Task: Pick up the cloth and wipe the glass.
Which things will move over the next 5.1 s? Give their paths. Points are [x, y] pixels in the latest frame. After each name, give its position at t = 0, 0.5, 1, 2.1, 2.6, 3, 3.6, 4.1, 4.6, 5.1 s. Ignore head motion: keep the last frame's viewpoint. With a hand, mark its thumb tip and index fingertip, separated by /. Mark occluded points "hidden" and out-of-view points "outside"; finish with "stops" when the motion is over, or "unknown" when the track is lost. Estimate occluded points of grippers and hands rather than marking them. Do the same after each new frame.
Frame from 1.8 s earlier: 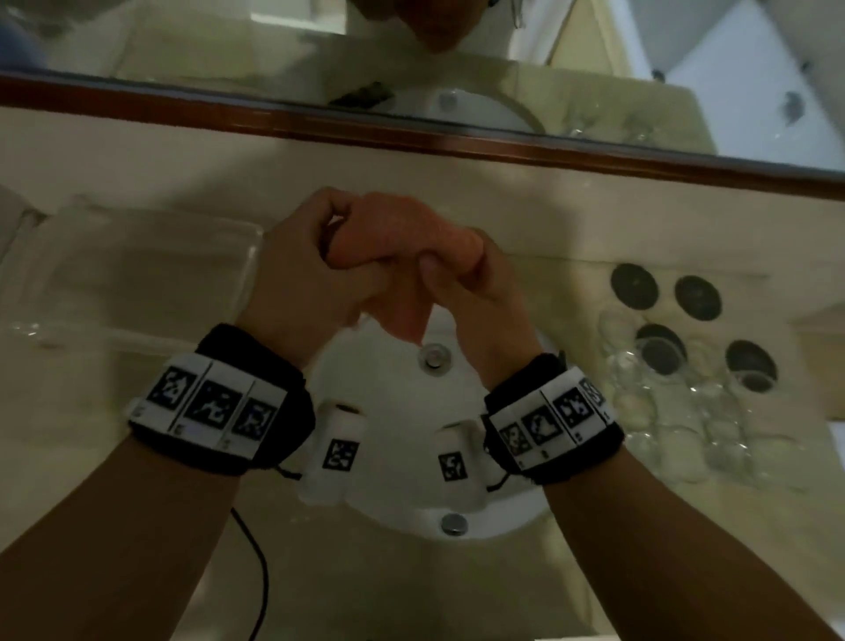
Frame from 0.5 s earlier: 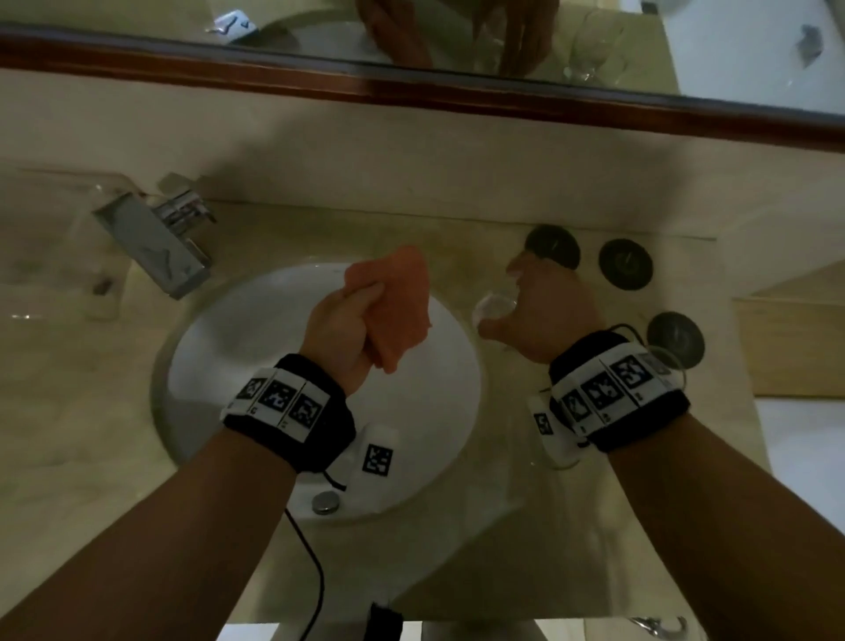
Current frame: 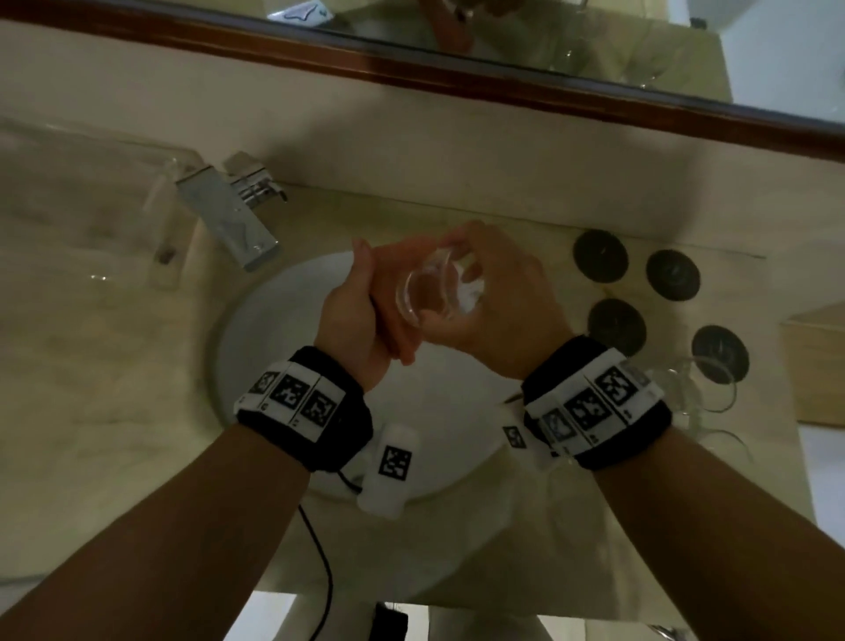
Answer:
orange cloth: [396, 291] [368, 292] [402, 255] [424, 248] [426, 256] [421, 266] [392, 295] [410, 256] [416, 242] [425, 252]
clear drinking glass: [440, 287] [403, 288] [439, 258] [471, 244] [478, 257] [469, 266] [454, 278] [476, 283] [472, 244] [486, 253]
left hand: [358, 240]/[430, 257] [363, 275]/[403, 275] [406, 262]/[417, 217] [433, 244]/[429, 210] [441, 256]/[429, 212] [431, 271]/[425, 216] [386, 252]/[448, 261] [404, 252]/[435, 281] [435, 249]/[422, 219] [421, 261]/[431, 244]
right hand: [411, 314]/[440, 249] [371, 315]/[423, 223] [420, 293]/[482, 226] [480, 235]/[489, 217] [453, 263]/[487, 207] [449, 266]/[481, 210] [408, 325]/[471, 202] [437, 300]/[508, 220] [461, 255]/[491, 206] [444, 285]/[498, 200]

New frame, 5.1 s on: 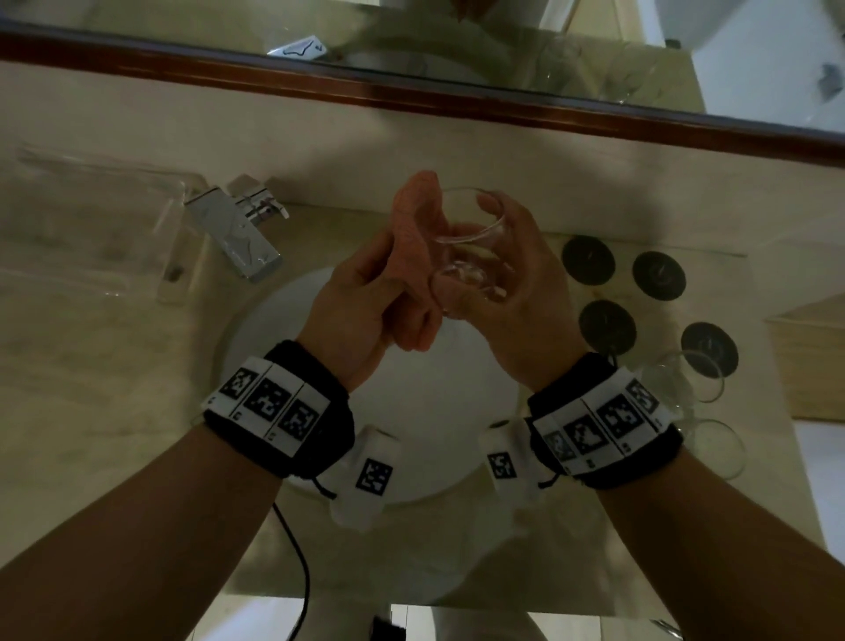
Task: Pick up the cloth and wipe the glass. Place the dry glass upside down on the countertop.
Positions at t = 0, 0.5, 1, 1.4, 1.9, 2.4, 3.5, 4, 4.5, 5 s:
orange cloth: [416, 255] [432, 278] [408, 307] [405, 309] [417, 309] [472, 287] [542, 254] [547, 309] [514, 378] [499, 387]
clear drinking glass: [467, 247] [475, 280] [445, 298] [439, 297] [458, 299] [531, 272] [604, 244] [611, 248] stops
clear drinking glass: hidden hidden hidden hidden hidden hidden [591, 430] [591, 430] [579, 425] [537, 394]
left hand: [412, 262]/[421, 248] [431, 273]/[446, 285] [406, 272]/[421, 322] [399, 272]/[415, 314] [411, 269]/[432, 311] [457, 238]/[494, 261] [533, 239]/[550, 240] [525, 293]/[537, 294] [489, 359]/[514, 360] [496, 342]/[546, 369]
right hand: [433, 282]/[480, 204] [444, 301]/[444, 232] [449, 270]/[455, 286] [450, 270]/[449, 284] [456, 338]/[462, 279] [517, 302]/[535, 248] [597, 249]/[621, 213] [593, 336]/[615, 316] [552, 445]/[569, 396] [510, 423]/[515, 356]

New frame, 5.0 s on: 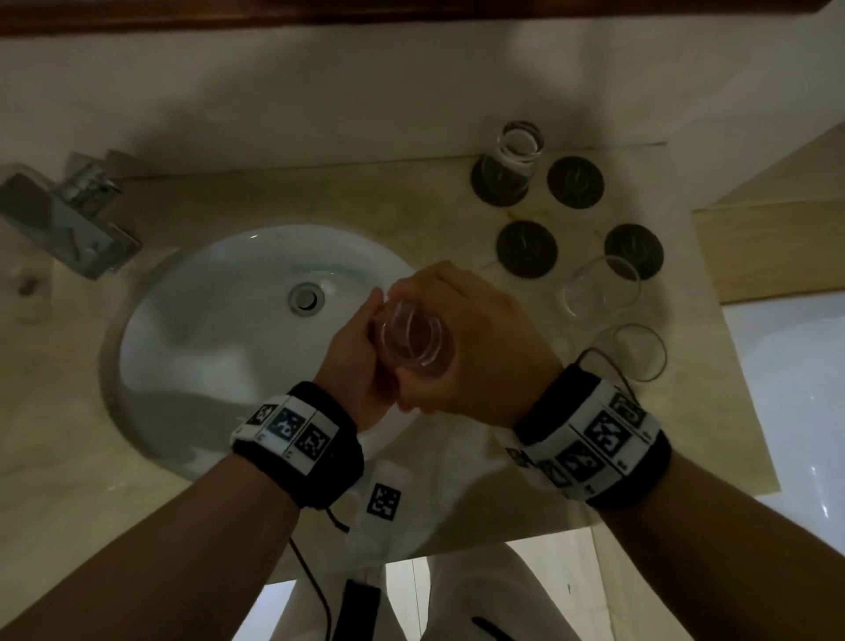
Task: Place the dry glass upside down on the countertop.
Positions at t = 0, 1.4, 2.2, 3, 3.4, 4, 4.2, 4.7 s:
orange cloth: [393, 337] [326, 276] [305, 268] [317, 261] [349, 301] [320, 299] [317, 298] [304, 293]
clear drinking glass: [415, 338] [342, 250] [341, 244] [365, 232] [402, 253] [367, 272] [362, 274] [359, 270]
left hand: [383, 289]/[439, 307] [319, 281]/[333, 244] [302, 271]/[311, 212] [293, 245]/[349, 250] [324, 249]/[375, 283] [284, 243]/[321, 336] [294, 243]/[322, 321] [285, 240]/[316, 307]
right hand: [392, 375]/[390, 301] [342, 255]/[374, 182] [322, 253]/[362, 194] [325, 279]/[384, 180] [403, 283]/[354, 217] [356, 320]/[357, 239] [358, 245]/[371, 253] [352, 311]/[355, 242]

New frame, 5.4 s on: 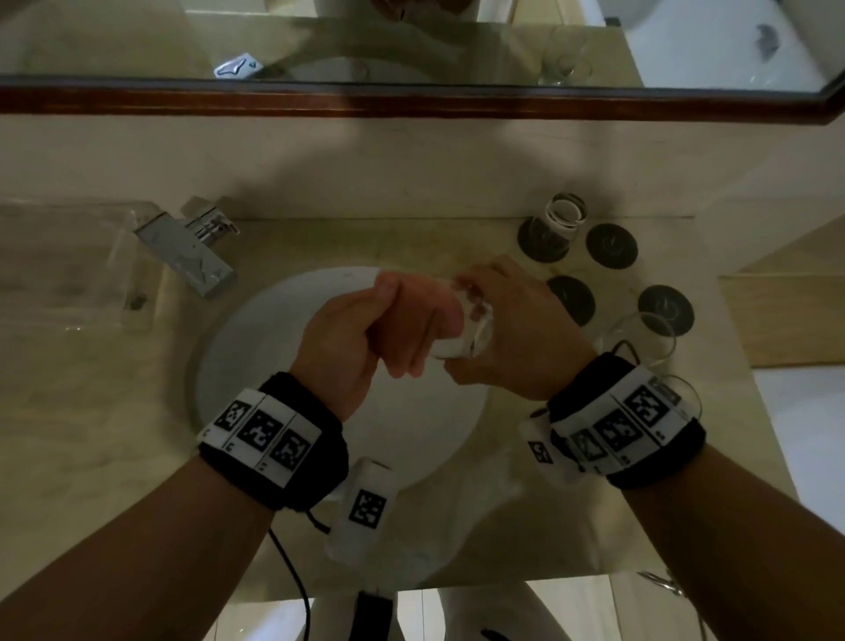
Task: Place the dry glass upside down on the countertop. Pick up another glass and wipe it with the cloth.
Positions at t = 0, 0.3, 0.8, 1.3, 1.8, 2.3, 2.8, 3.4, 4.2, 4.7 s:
orange cloth: [416, 321] [391, 297] [409, 307] [428, 347] [467, 312] [548, 282] [524, 283] [528, 319] [447, 318] [394, 314]
clear drinking glass: [458, 321] [495, 281] [466, 272] [467, 288] [576, 271] [605, 268] [580, 282] stops
clear drinking glass: [638, 342] [638, 342] [638, 342] [638, 342] [638, 342] [638, 342] [638, 342] [632, 337] [489, 320] [448, 303]
left hand: [379, 270]/[426, 318] [331, 269]/[404, 269] [377, 267]/[442, 279] [413, 286]/[455, 296] [448, 279]/[467, 283] [541, 264]/[551, 260] [517, 263]/[520, 265] [515, 295]/[525, 295] [417, 274]/[488, 279] [351, 288]/[407, 280]
right hand: [440, 367]/[450, 283] [456, 313]/[501, 251] [421, 325]/[471, 233] [430, 330]/[476, 251] [541, 289]/[584, 245] [591, 274]/[604, 245] [574, 297]/[581, 268] [613, 360]/[630, 319] [459, 351]/[462, 279] [410, 345]/[429, 263]

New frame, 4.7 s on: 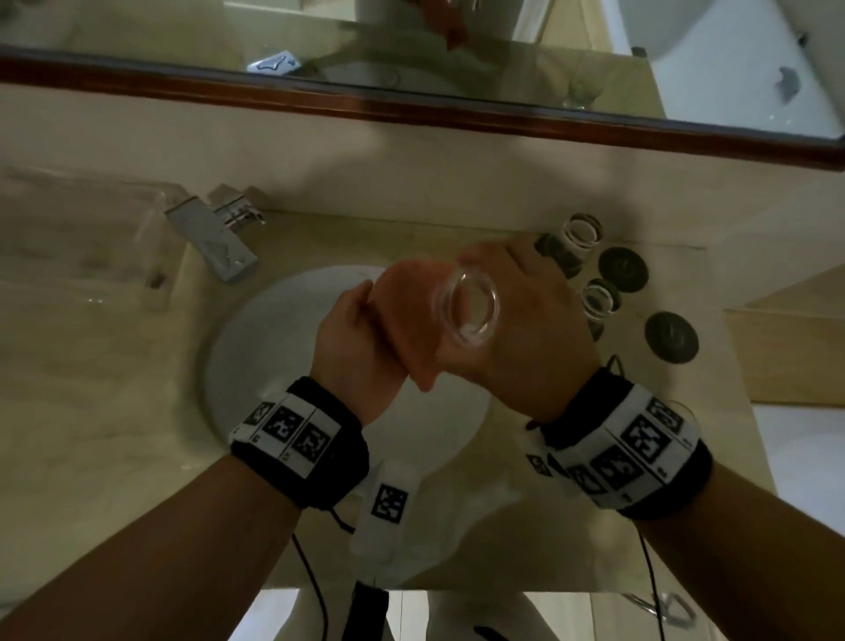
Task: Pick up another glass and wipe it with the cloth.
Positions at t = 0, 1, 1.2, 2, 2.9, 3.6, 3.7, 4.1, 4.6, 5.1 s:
orange cloth: [412, 315] [415, 282] [427, 287] [430, 283] [441, 301] [434, 307] [436, 305] [438, 305] [462, 310] [587, 283]
clear drinking glass: [470, 308] [455, 270] [464, 272] [472, 266] [487, 285] [480, 287] [480, 289] [482, 288] [501, 316] [666, 317]
left hand: [373, 285]/[428, 283] [417, 267]/[429, 232] [423, 276]/[428, 238] [435, 264]/[441, 242] [440, 265]/[457, 293] [421, 262]/[445, 322] [426, 263]/[452, 310] [428, 266]/[452, 302] [447, 262]/[473, 315] [587, 233]/[615, 257]
right hand: [428, 346]/[452, 268] [464, 283]/[484, 250] [459, 280]/[486, 244] [453, 295]/[484, 241] [467, 280]/[485, 237] [471, 325]/[479, 262] [475, 275]/[484, 264] [483, 274]/[483, 266] [506, 267]/[490, 293] [633, 368]/[661, 311]

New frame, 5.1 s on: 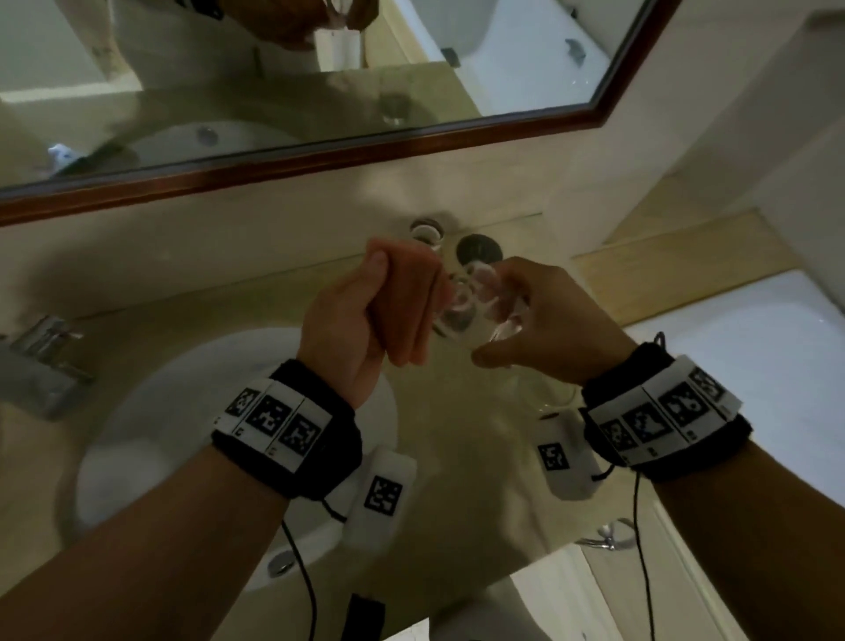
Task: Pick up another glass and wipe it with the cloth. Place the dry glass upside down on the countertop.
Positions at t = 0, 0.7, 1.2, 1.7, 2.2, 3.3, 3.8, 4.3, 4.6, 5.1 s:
orange cloth: [405, 297] [446, 259] [444, 280] [459, 301] [465, 364] [237, 421] [241, 390] [250, 355] [243, 369] [229, 362]
clear drinking glass: [486, 303] [517, 238] [487, 240] stops
clear drinking glass: [544, 387] [544, 387] [544, 387] [544, 387] [536, 392] [248, 402] [268, 366] [271, 362] [273, 348] [265, 338]
left hand: [383, 256]/[423, 265] [421, 229]/[443, 230] [428, 276]/[440, 262] [447, 306]/[448, 276] [448, 376]/[465, 340] [190, 383]/[260, 373] [205, 376]/[258, 342] [220, 353]/[245, 306] [236, 353]/[254, 302] [222, 340]/[256, 302]
right hand: [472, 358]/[480, 298] [513, 231]/[525, 225] [477, 252]/[487, 226] [528, 317]/[524, 285] [525, 418]/[519, 369] [217, 437]/[234, 354] [207, 431]/[278, 284] [250, 386]/[295, 306] [256, 374]/[307, 286] [271, 356]/[304, 280]

